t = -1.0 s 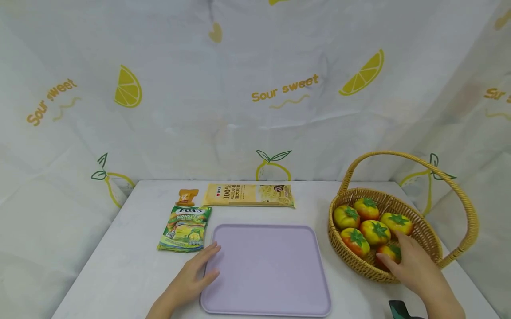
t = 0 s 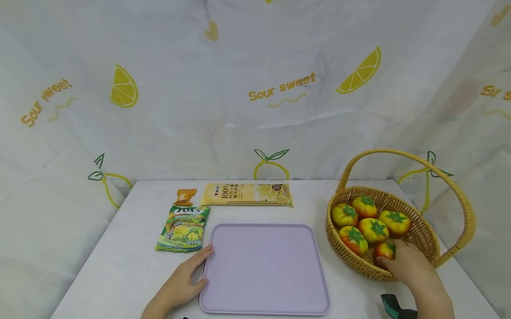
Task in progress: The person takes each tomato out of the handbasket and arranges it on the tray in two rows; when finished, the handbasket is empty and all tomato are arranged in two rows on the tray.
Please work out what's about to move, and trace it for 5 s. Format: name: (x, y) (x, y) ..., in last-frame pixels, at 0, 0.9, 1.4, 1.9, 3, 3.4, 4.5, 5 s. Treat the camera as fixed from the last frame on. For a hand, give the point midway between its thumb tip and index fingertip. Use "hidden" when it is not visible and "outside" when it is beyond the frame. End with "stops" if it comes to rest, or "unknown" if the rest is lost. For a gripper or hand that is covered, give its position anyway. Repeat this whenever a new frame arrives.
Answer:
yellow-red tomato: (386, 253) (391, 246) (377, 235) (319, 230) (239, 233) stops
right hand: (393, 253) (399, 244) (383, 232) (324, 230) (242, 232) (240, 229) (259, 224) (303, 223)

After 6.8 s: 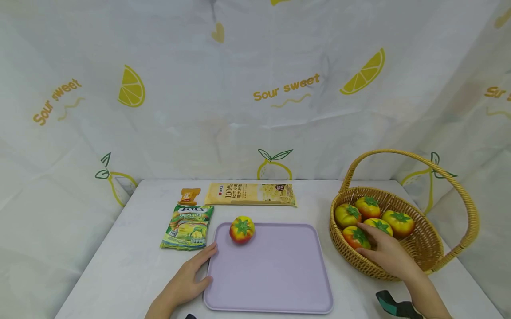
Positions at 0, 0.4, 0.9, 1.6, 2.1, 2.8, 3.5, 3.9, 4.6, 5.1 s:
yellow-red tomato: (356, 238) (357, 239) (357, 233) (349, 226) (321, 229) (279, 232) stops
right hand: (362, 237) (362, 239) (364, 233) (356, 223) (326, 228) (283, 231) (275, 228) (277, 227) (279, 228) (289, 224)

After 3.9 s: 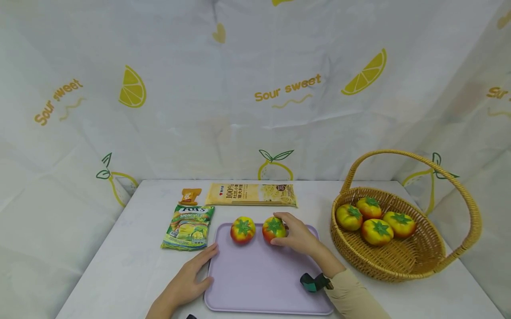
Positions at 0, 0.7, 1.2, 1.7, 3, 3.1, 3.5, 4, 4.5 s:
right hand: (278, 228) (280, 228) (290, 224) (326, 222) (384, 225) stops

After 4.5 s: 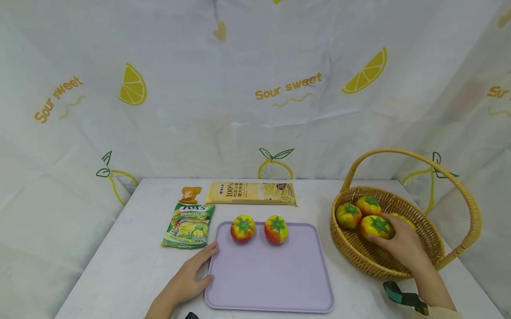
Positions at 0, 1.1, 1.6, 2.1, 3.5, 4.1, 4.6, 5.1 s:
yellow-red tomato: (376, 229) (348, 223) (312, 233) (305, 232) stops
right hand: (380, 226) (352, 221) (318, 232) (311, 231) (315, 227) (347, 210) (356, 207) (357, 213)

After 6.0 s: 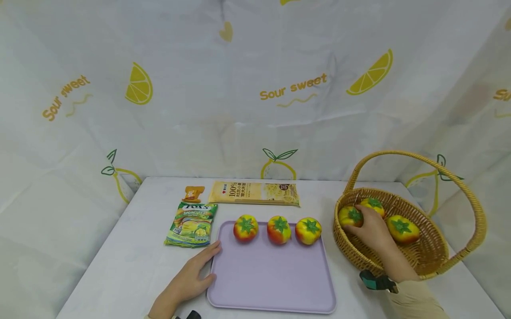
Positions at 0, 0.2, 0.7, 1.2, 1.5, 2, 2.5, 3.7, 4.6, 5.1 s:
yellow-green tomato: (350, 218) (353, 217) (356, 217) (331, 227) (307, 239) (265, 254) (245, 261) (240, 263) stops
right hand: (358, 217) (360, 214) (363, 214) (337, 226) (312, 238) (267, 254) (245, 259) (245, 262) (275, 239) (344, 210)

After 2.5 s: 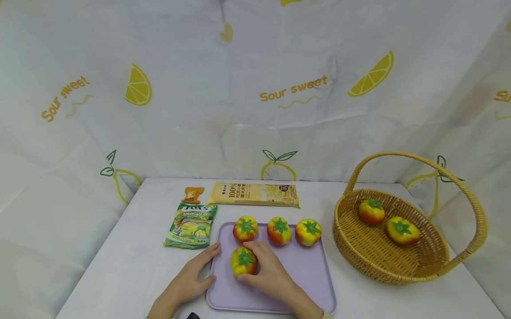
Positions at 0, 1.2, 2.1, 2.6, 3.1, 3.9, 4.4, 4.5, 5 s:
right hand: (245, 261) (244, 264) (275, 240) (344, 211) (381, 190) (382, 203) (378, 207) (377, 206) (379, 197)

